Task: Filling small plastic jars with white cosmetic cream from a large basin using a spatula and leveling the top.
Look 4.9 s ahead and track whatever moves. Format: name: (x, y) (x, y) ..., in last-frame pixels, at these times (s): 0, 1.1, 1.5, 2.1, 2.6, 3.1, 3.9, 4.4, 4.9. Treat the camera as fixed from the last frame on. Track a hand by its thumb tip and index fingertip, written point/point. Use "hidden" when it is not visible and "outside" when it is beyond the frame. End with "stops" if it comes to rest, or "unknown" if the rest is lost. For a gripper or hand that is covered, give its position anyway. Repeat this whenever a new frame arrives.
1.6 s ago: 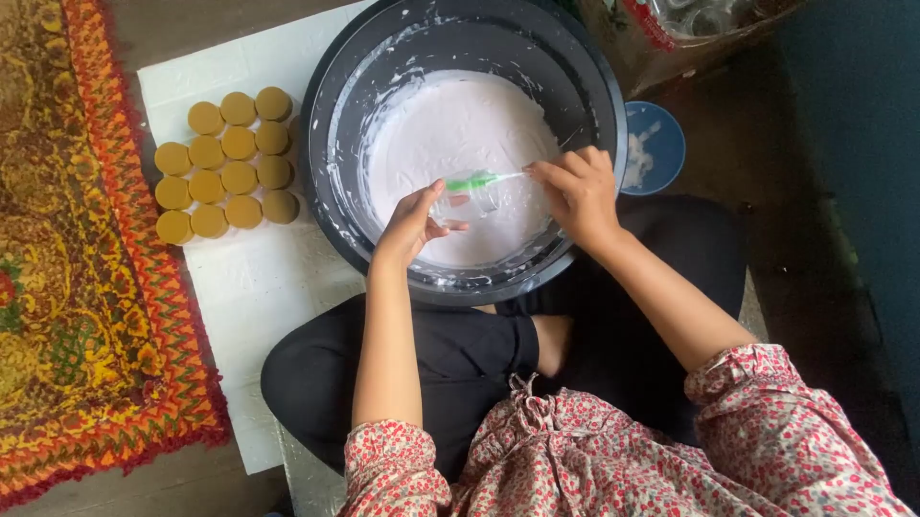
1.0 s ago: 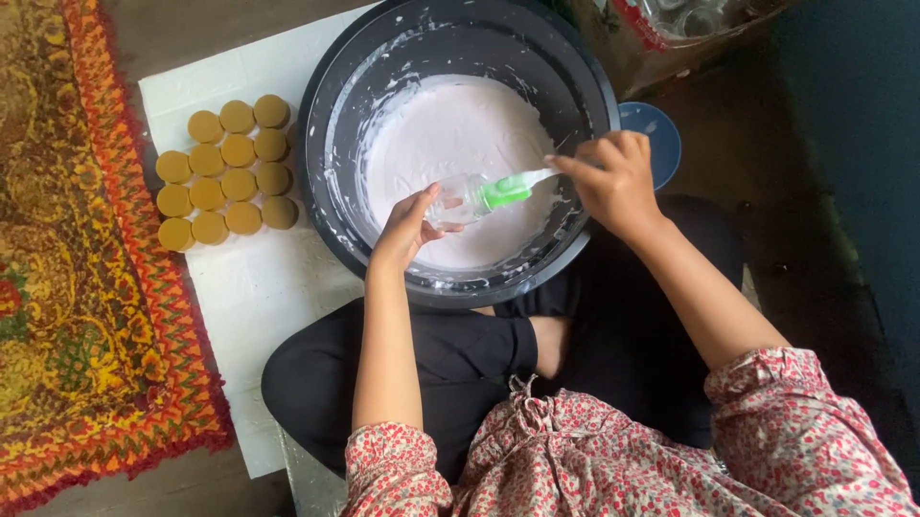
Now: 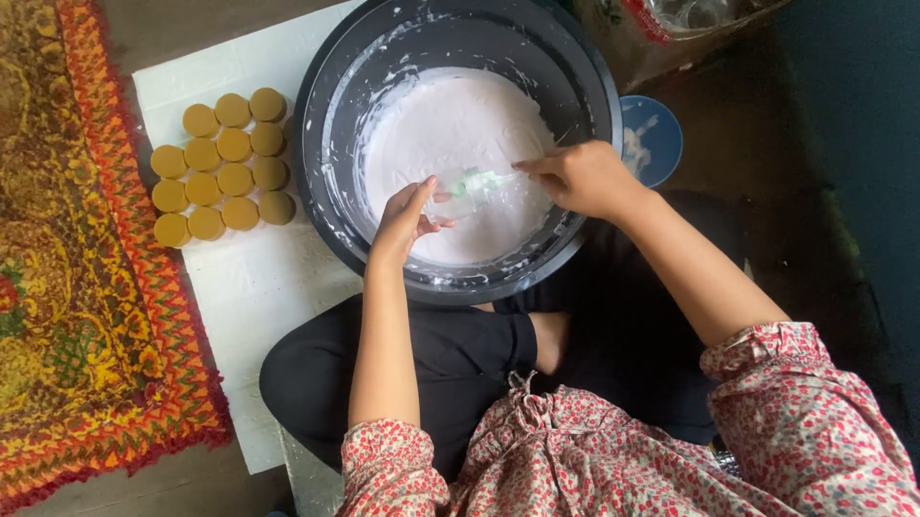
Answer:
green and white spatula: (499, 178) (568, 153) (575, 151) (579, 153) (567, 174) (577, 192) (586, 196) (643, 139) (646, 171)
empty clear plastic jar: (456, 195) (444, 180) (431, 174) (423, 168) (419, 149) outside outside stops
left hand: (433, 178)/(438, 189) (459, 205)/(416, 163) (442, 201)/(437, 157) (438, 193)/(406, 158) (442, 167)/(396, 135) (548, 31)/outside outside (203, 260)/(166, 251) (270, 241)/(255, 233)
right hand: (539, 178)/(526, 171) (592, 178)/(601, 172) (601, 181)/(614, 176) (613, 183)/(615, 171) (606, 203)/(602, 189) (614, 220)/(612, 204) (624, 227)/(620, 212) (682, 169)/(686, 164) (660, 172)/(677, 167)

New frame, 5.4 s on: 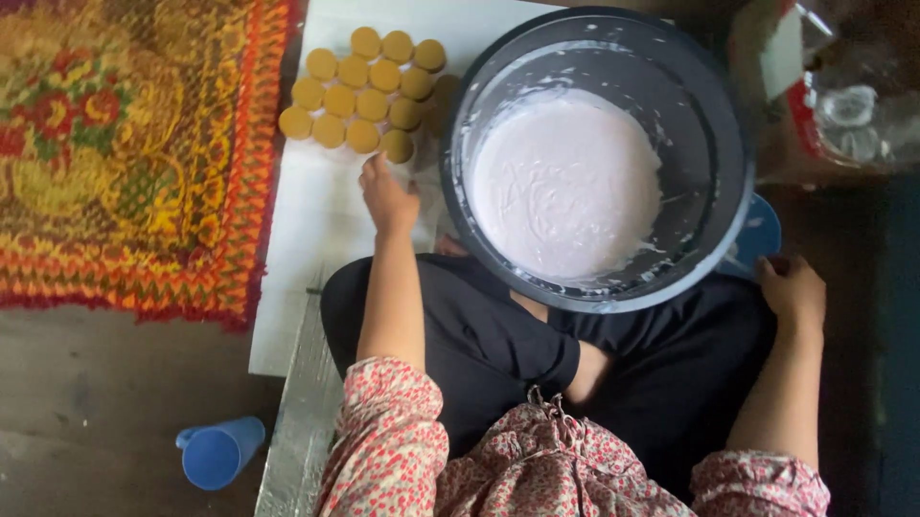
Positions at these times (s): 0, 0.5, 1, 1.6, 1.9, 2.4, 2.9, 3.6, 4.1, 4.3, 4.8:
green and white spatula: (737, 263) (741, 258) (738, 257) (745, 253) (750, 254) (770, 264) stops
plastic jar of white cream: (398, 157) (398, 157) (395, 160) (414, 135) (594, 174) (661, 219) (600, 220) (599, 221) (605, 219) stops
gold jar lid: (397, 146) (397, 146) (394, 155) (392, 137) (576, 163) (667, 190) (630, 218) (633, 220) (650, 215) stops
left hand: (409, 187)/(385, 155) (415, 186)/(394, 142) (395, 160)/(390, 151) (425, 149)/(381, 107) (575, 185)/(552, 125) (664, 249)/(639, 177) (579, 238)/(583, 198) (600, 247)/(590, 208) (598, 248)/(591, 204) stops
right hand: (764, 267)/(777, 268) (762, 260)/(776, 263) (761, 258)/(772, 261) (776, 249)/(787, 250) (814, 234)/(820, 225) (628, 242)/(653, 192) (592, 211)/(621, 189) (587, 224)/(605, 211) (598, 219)/(627, 177) (599, 224)/(615, 199) (602, 223)/(617, 196)

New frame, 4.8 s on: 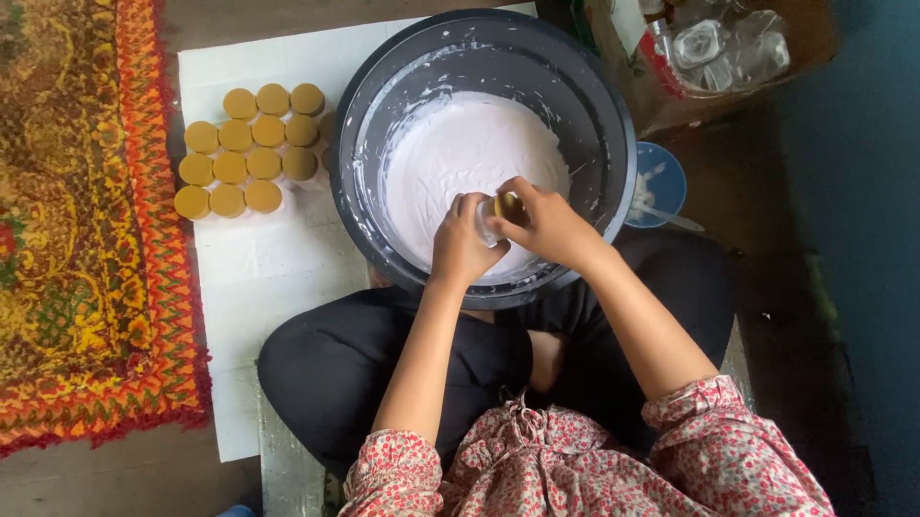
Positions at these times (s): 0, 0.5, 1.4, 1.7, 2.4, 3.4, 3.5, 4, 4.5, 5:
gold jar lid: (509, 208) (512, 212) (743, 296) (729, 284) hidden hidden hidden hidden hidden hidden
right hand: (491, 224)/(501, 194) (491, 228)/(509, 195) (725, 295)/(754, 289) (704, 278)/(740, 267) (569, 208)/(578, 190) (515, 222)/(505, 218) (516, 224)/(506, 218) (511, 223)/(502, 213) (501, 222)/(501, 214) (500, 225)/(513, 198)

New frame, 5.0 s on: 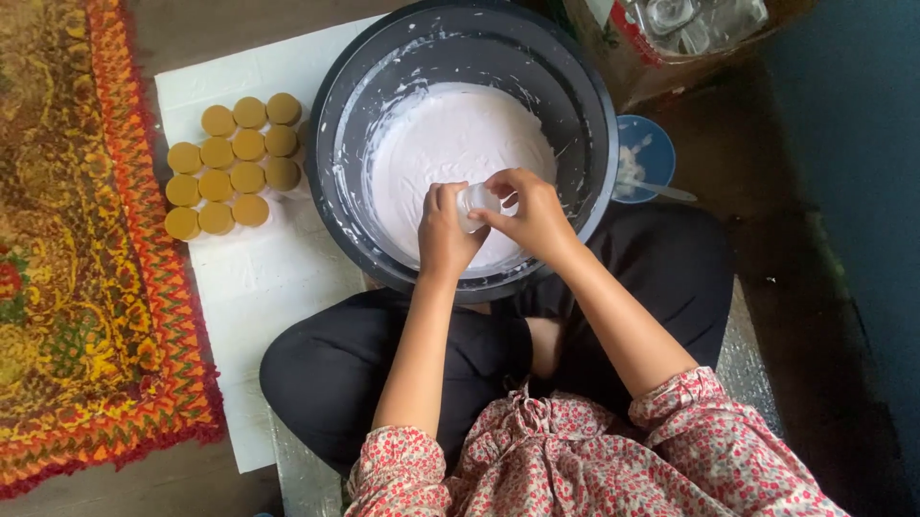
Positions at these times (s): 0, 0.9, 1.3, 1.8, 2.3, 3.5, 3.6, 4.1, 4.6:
right hand: (478, 216)/(489, 188) (482, 227)/(498, 195) (475, 227)/(497, 192) (482, 220)/(490, 192) (495, 214)/(482, 204) (493, 209)/(486, 200) (493, 210)/(486, 193) (491, 211)/(508, 181) (515, 194)/(535, 164)

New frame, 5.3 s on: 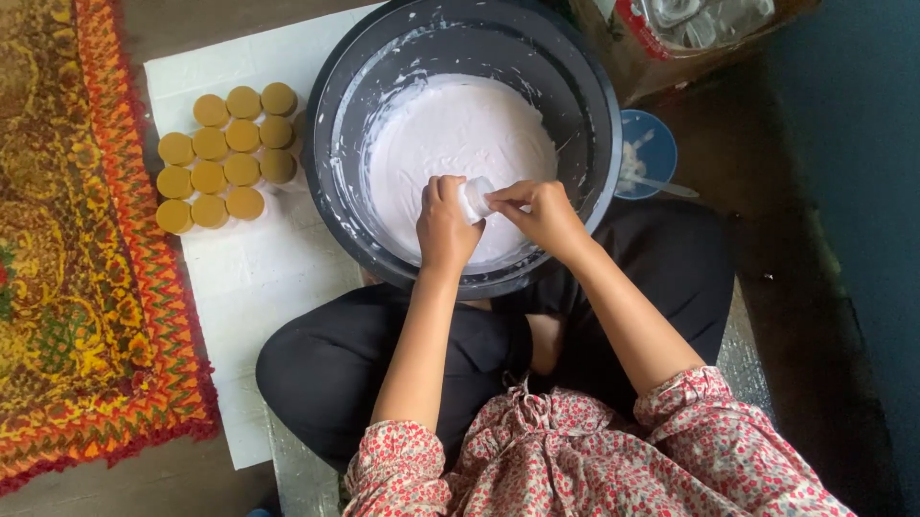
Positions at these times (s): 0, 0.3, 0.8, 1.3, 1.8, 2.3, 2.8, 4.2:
left hand: (475, 221)/(462, 185) (474, 220)/(462, 186) (472, 220)/(460, 185) (471, 223)/(458, 186) (477, 225)/(463, 187) (478, 227)/(464, 187) (478, 228)/(464, 188) (493, 223)/(481, 176)
right hand: (496, 209)/(489, 198) (497, 208)/(490, 199) (494, 209)/(486, 197) (491, 210)/(481, 191) (485, 204)/(481, 189) (493, 210)/(484, 193) (494, 215)/(499, 193) (494, 219)/(507, 174)

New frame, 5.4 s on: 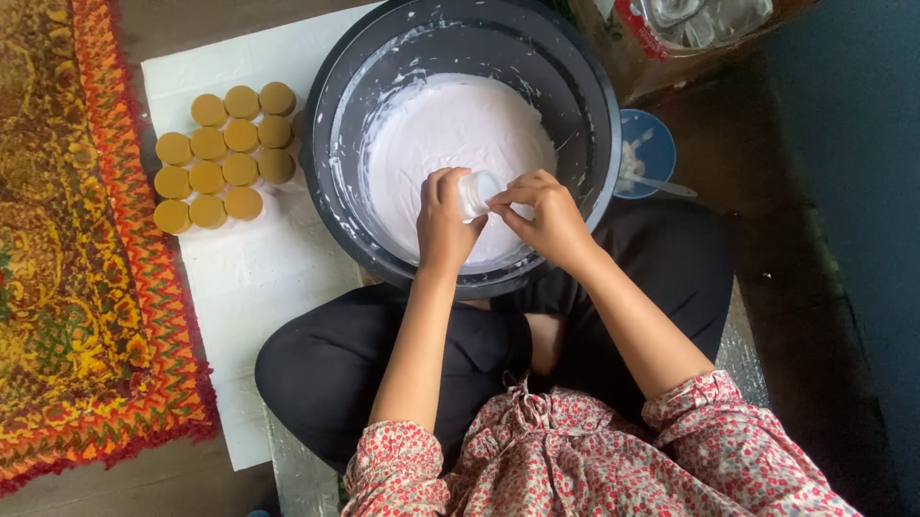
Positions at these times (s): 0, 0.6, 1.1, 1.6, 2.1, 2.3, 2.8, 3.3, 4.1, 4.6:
right hand: (496, 209)/(494, 200) (500, 215)/(496, 207) (497, 212)/(496, 206) (492, 206)/(494, 201) (494, 204)/(493, 197) (495, 207)/(491, 197) (492, 215)/(479, 174) (495, 214)/(474, 173) (494, 211)/(488, 173) (489, 213)/(489, 173)

